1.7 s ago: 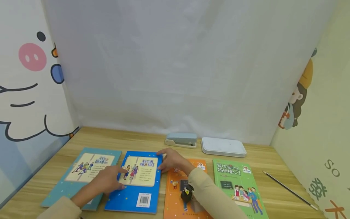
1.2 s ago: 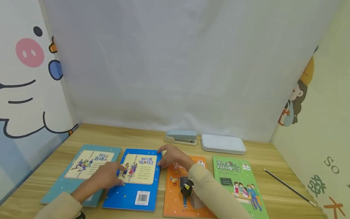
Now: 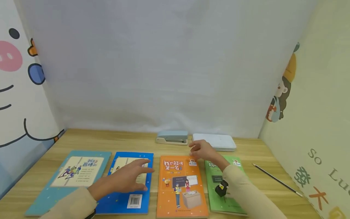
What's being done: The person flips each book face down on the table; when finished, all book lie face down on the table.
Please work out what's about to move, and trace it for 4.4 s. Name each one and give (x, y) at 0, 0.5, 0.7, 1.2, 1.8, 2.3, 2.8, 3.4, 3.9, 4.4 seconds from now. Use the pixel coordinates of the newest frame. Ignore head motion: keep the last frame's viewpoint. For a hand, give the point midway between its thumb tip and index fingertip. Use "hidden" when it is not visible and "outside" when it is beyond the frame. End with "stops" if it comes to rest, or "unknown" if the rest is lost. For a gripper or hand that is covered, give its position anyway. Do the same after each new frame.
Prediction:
orange book: (181, 185) (181, 185) (181, 185) (181, 185) (181, 185) (182, 185) (182, 184) (182, 184) (181, 180) (180, 175)
left hand: (151, 176) (167, 196) (169, 201) (169, 202) (169, 203) (169, 202) (169, 202) (169, 202) (169, 198) (170, 190)
right hand: (186, 148) (188, 153) (188, 155) (187, 156) (185, 155) (184, 154) (187, 155) (187, 152) (188, 147) (190, 143)

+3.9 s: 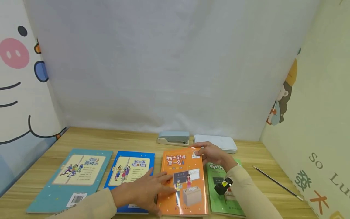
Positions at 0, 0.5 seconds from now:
left hand: (170, 198) (171, 190)

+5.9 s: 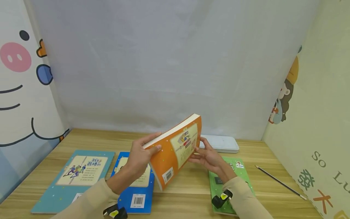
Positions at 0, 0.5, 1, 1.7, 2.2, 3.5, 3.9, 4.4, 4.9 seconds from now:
orange book: (177, 150) (176, 154) (176, 160) (178, 162) (181, 165) (183, 182) stops
left hand: (160, 138) (163, 140) (167, 141) (164, 148) (164, 153) (168, 178) (167, 180) (172, 173) (201, 186)
right hand: (192, 140) (193, 144) (194, 146) (196, 143) (197, 145) (192, 158) (193, 159) (205, 154) (225, 153)

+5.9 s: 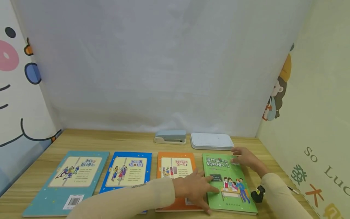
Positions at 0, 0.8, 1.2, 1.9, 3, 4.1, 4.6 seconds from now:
green book: (228, 182) (228, 182) (228, 181) (229, 181) (229, 172) (216, 152) (215, 148)
left hand: (212, 197) (214, 197) (214, 197) (213, 197) (213, 188) (228, 174) (221, 160)
right hand: (226, 153) (225, 150) (228, 150) (226, 154) (229, 141) (229, 129) (229, 128)

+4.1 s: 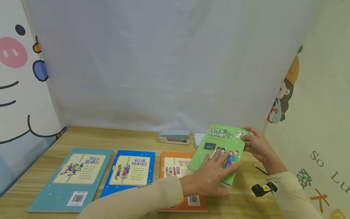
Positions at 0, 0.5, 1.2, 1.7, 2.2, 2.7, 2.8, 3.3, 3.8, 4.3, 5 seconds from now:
green book: (219, 153) (219, 149) (222, 145) (216, 145) (216, 143) (215, 143) (215, 143) (213, 142) (212, 144) (213, 148) (210, 154)
left hand: (232, 176) (224, 161) (217, 147) (210, 139) (207, 132) (204, 131) (203, 130) (198, 128) (197, 131) (199, 134) (199, 139)
right hand: (233, 130) (233, 129) (232, 128) (231, 124) (232, 133) (228, 135) (227, 136) (223, 137) (223, 140) (227, 141) (226, 142)

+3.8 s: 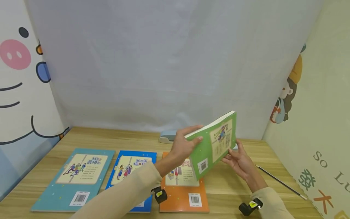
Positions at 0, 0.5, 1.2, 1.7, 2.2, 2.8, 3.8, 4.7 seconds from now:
green book: (213, 144) (215, 148) (212, 154) (213, 158) (215, 156) (220, 163) (233, 176) (235, 182)
left hand: (199, 131) (201, 134) (200, 139) (199, 141) (198, 140) (203, 151) (214, 170) (217, 177)
right hand: (225, 140) (229, 141) (228, 143) (230, 142) (230, 145) (231, 148) (238, 157) (235, 163)

